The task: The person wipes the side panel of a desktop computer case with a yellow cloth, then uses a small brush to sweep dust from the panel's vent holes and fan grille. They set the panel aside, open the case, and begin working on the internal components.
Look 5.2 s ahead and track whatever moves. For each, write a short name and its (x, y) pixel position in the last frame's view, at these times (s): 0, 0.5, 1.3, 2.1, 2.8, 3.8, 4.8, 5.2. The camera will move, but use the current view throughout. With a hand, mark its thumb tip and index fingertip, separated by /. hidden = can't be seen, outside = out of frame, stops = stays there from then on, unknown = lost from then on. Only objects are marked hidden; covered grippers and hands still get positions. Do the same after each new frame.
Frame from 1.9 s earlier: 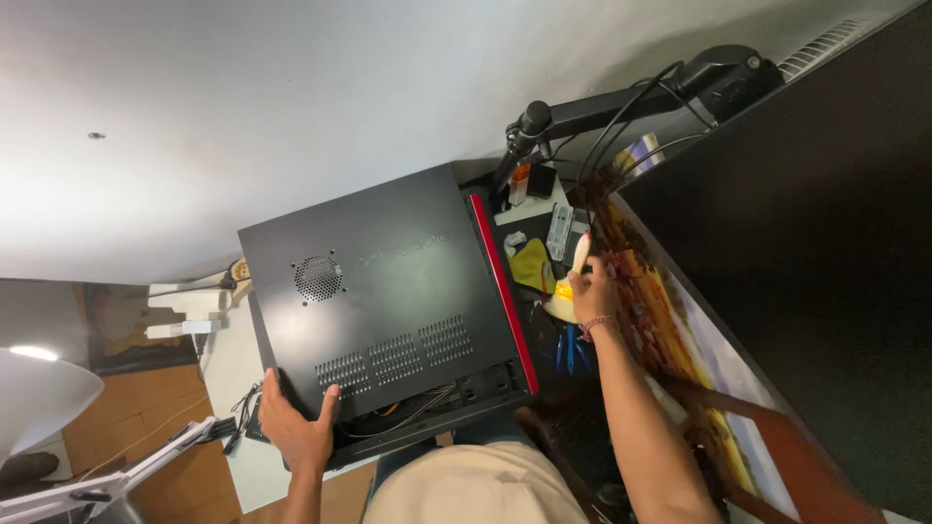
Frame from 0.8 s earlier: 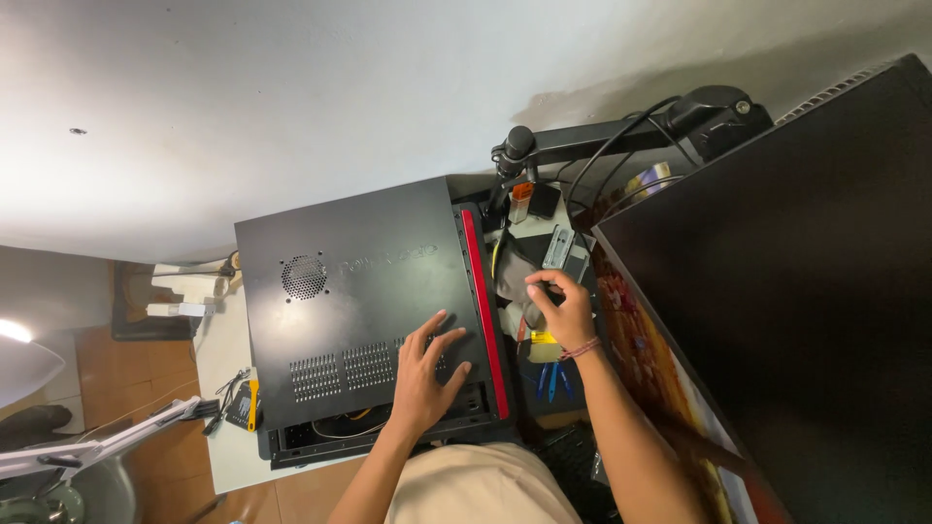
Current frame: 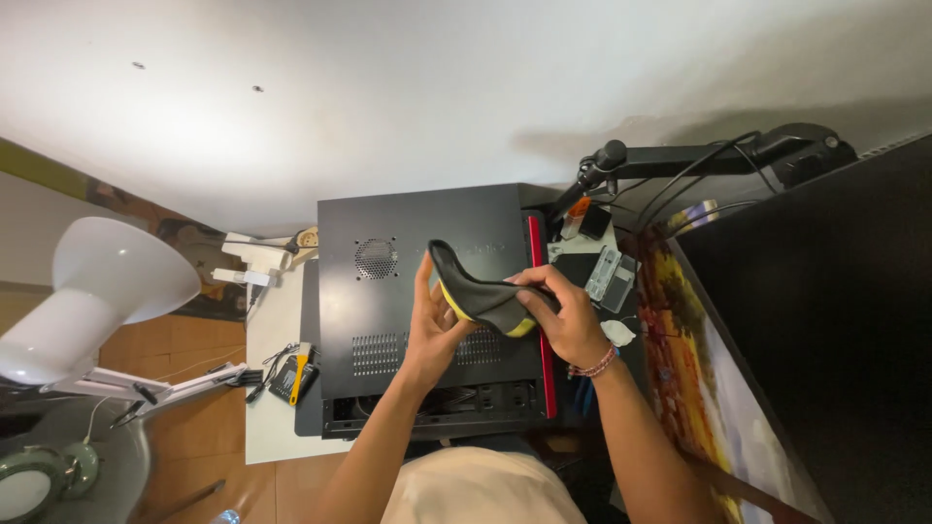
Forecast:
yellow and grey cloth: (481, 297) (427, 305) (437, 304) (410, 256) (415, 317) (422, 322) (390, 330) (445, 329)
left hand: (483, 318)/(433, 250) (398, 368)/(375, 330) (375, 352)/(382, 336) (321, 304)/(320, 280) (332, 308)/(316, 276) (348, 325)/(334, 302) (357, 353)/(347, 318) (347, 353)/(335, 321)
right hand: (519, 293)/(518, 282) (461, 321)/(459, 305) (472, 285)/(482, 278) (512, 264)/(511, 245) (492, 291)/(500, 266) (488, 313)/(513, 307) (406, 338)/(429, 315) (455, 327)/(476, 321)

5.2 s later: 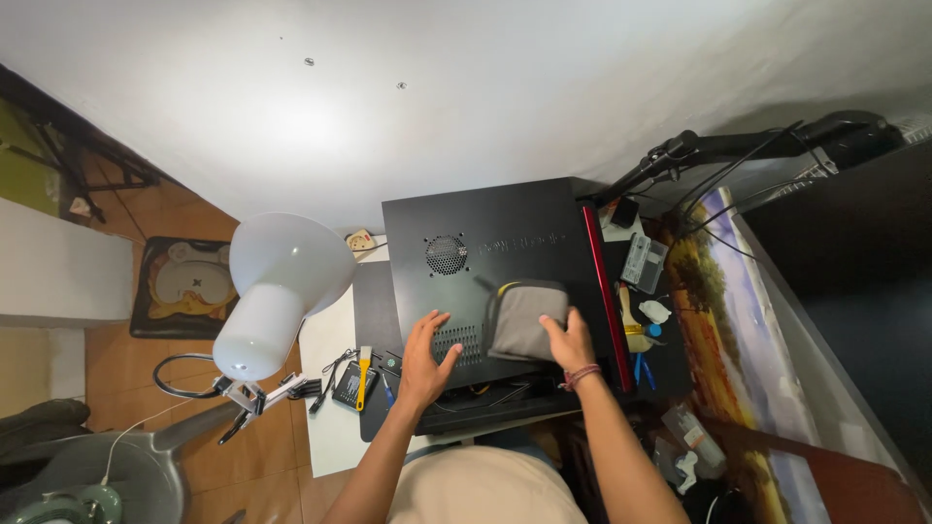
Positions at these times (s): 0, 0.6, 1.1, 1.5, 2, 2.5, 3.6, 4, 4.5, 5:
yellow and grey cloth: (526, 320) (585, 319) (462, 339) (612, 293) (477, 318) (481, 344) (524, 317) (492, 295) (558, 272) (516, 232)
left hand: (458, 347)/(445, 315) (463, 383)/(397, 317) (462, 389)/(402, 323) (464, 390)/(402, 322) (461, 389)/(394, 325) (457, 390)/(393, 326) (463, 391)/(392, 326) (467, 388)/(396, 327) (471, 366)/(402, 323) (475, 345)/(405, 317)
right hand: (543, 316)/(558, 310) (557, 351)/(567, 318) (470, 380)/(437, 353) (609, 313)/(619, 283) (468, 361)/(458, 323) (487, 379)/(473, 372) (503, 349)/(501, 330) (467, 336)/(468, 300) (532, 300)/(535, 269) (501, 271)/(495, 238)

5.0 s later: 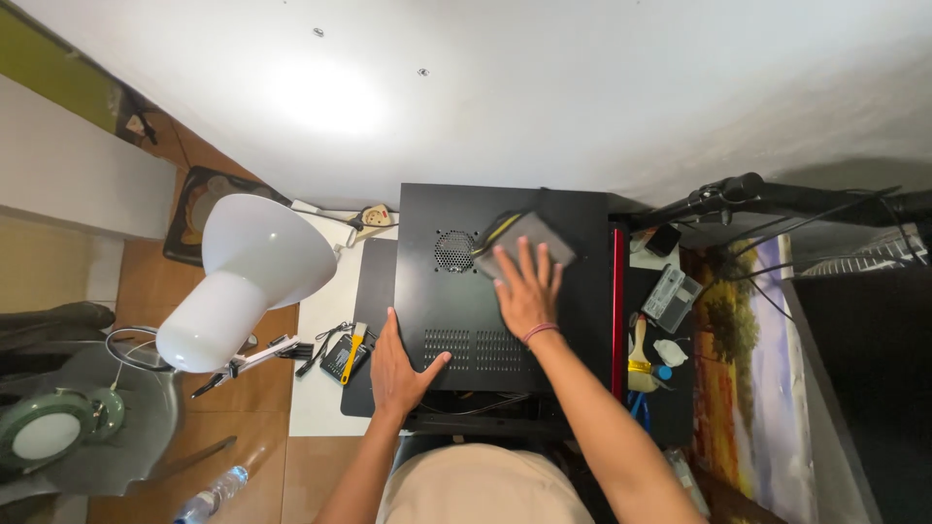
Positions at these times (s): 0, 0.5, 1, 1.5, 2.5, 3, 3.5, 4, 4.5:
yellow and grey cloth: (523, 247) (470, 264) (431, 210) (557, 207) (423, 231) (419, 283) (446, 326) (568, 350) (557, 334)
left hand: (449, 355)/(385, 310) (449, 354)/(385, 309) (447, 352)/(383, 308) (448, 348)/(384, 304) (448, 353)/(385, 309) (443, 357)/(389, 323) (420, 358)/(383, 311) (420, 354)/(401, 315) (424, 367)/(422, 330)
right hand: (497, 284)/(498, 249) (462, 305)/(457, 268) (417, 248)/(408, 216) (530, 232)/(536, 201) (418, 279)/(400, 245) (430, 327)/(403, 300) (454, 382)/(432, 348) (548, 391)/(545, 356) (520, 353)/(536, 325)

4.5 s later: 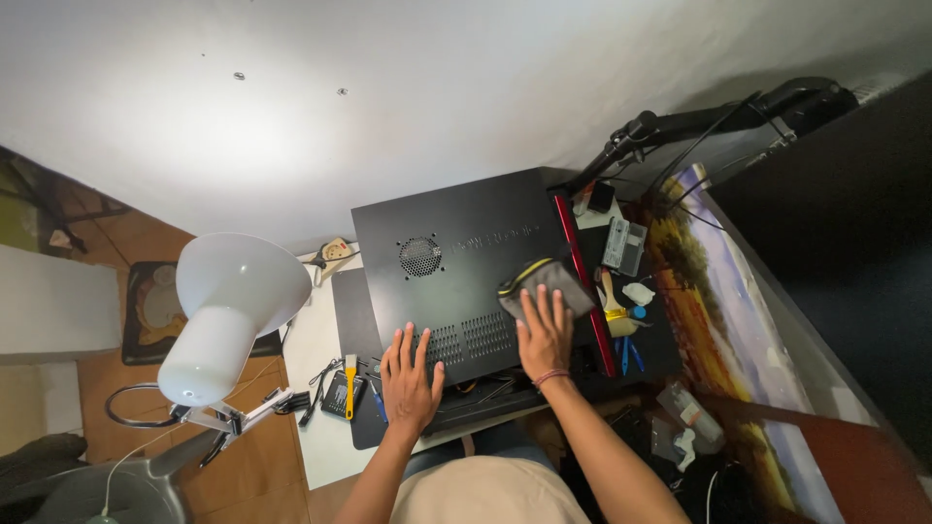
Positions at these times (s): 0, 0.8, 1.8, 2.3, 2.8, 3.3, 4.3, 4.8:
black computer case side panel: (463, 274) (463, 274) (480, 275) (466, 286) (475, 294) (503, 275) (480, 257) (499, 236)
yellow and grey cloth: (545, 291) (605, 284) hidden hidden hidden hidden hidden hidden
left hand: (438, 364)/(424, 331) (439, 364)/(428, 332) (400, 333)/(367, 330) (380, 340)/(387, 345) (373, 351)/(387, 354) (398, 343)/(379, 321) (329, 388)/(384, 343) (361, 295)/(361, 328)
right hand: (519, 322)/(524, 291) (605, 305)/(611, 290) (579, 285)/(579, 252) (576, 288)/(579, 256) (605, 275)/(597, 226) (625, 239)/(614, 221) (662, 186)/(668, 179) (631, 187)/(645, 161)

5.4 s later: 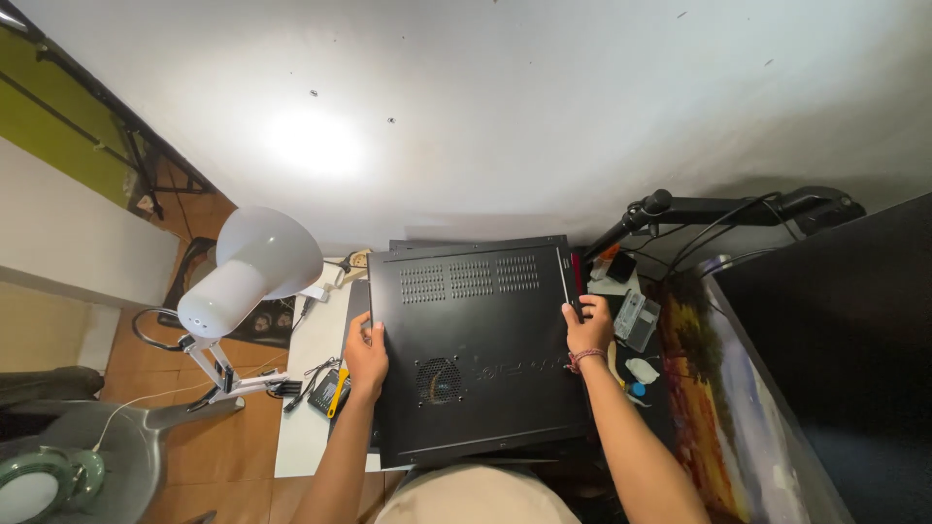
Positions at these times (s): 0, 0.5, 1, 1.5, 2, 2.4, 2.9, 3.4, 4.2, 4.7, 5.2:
left hand: (380, 325)/(373, 315) (377, 334)/(371, 325) (378, 329)/(372, 320) (386, 329)/(382, 318) (469, 360)/(472, 342) (595, 426)/(609, 407) (636, 433)/(634, 415) (642, 429)/(638, 416) (643, 429)/(634, 417) (642, 430)/(637, 418) (646, 405)/(648, 386)
right hand: (565, 305)/(583, 299) (556, 318)/(569, 304) (557, 326)/(565, 315) (608, 378)/(613, 370) (597, 395)/(597, 389) (650, 428)/(648, 421) (631, 399)/(625, 393) (618, 379)/(620, 376) (611, 381)/(615, 383) (641, 365)/(646, 366) (652, 374)/(642, 368)

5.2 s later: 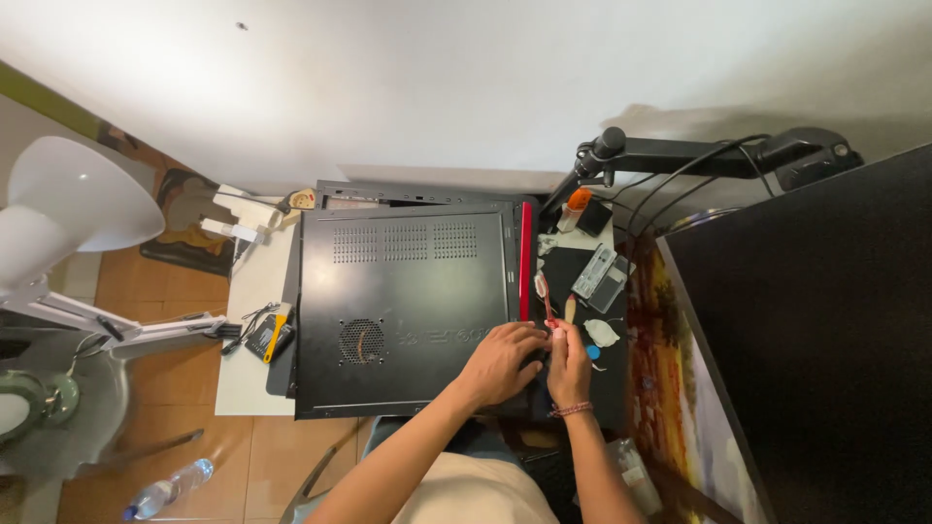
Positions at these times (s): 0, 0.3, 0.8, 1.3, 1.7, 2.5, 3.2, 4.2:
red toothbrush: (548, 303) (474, 308) (364, 339) (351, 334) (337, 332) (339, 339) (344, 337) (346, 348)
left hand: (539, 367)/(545, 346) (407, 325)/(408, 311) (291, 328)/(289, 312) (290, 316)/(277, 292) (297, 316)/(285, 288) stops
right hand: (560, 332)/(554, 325) (492, 332)/(490, 320) (385, 350)/(379, 339) (371, 347)/(367, 332) (363, 345)/(356, 331) (359, 359)/(352, 344) (363, 360)/(355, 347) (369, 363)/(364, 349)

